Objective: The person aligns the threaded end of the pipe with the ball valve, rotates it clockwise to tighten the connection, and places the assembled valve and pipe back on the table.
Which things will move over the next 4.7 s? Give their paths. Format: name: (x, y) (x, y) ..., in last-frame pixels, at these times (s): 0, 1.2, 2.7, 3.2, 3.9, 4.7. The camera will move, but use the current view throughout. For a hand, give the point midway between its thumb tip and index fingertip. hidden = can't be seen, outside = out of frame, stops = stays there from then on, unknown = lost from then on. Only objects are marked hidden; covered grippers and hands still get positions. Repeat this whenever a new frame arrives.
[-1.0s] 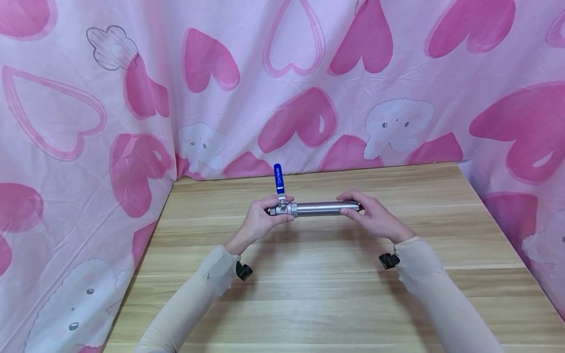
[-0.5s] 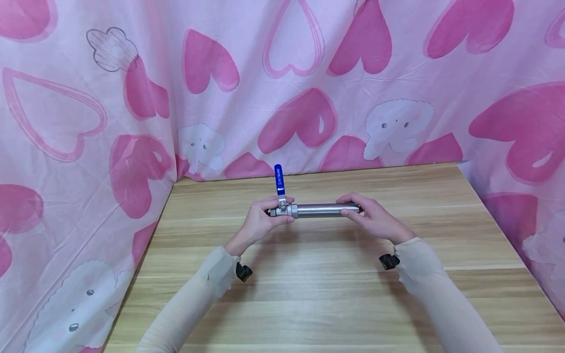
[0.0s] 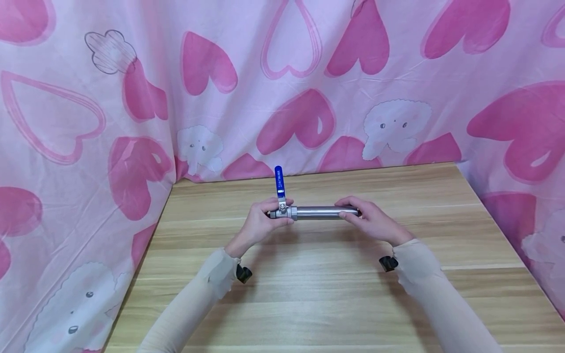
steel pipe with blue-handled ball valve: (313, 212) (310, 228) (309, 232) (312, 230) stops
left hand: (294, 213) (295, 231) (291, 239) (290, 238) (289, 231) (290, 232)
right hand: (339, 212) (332, 233) (329, 234) (337, 227) (337, 225) (338, 222)

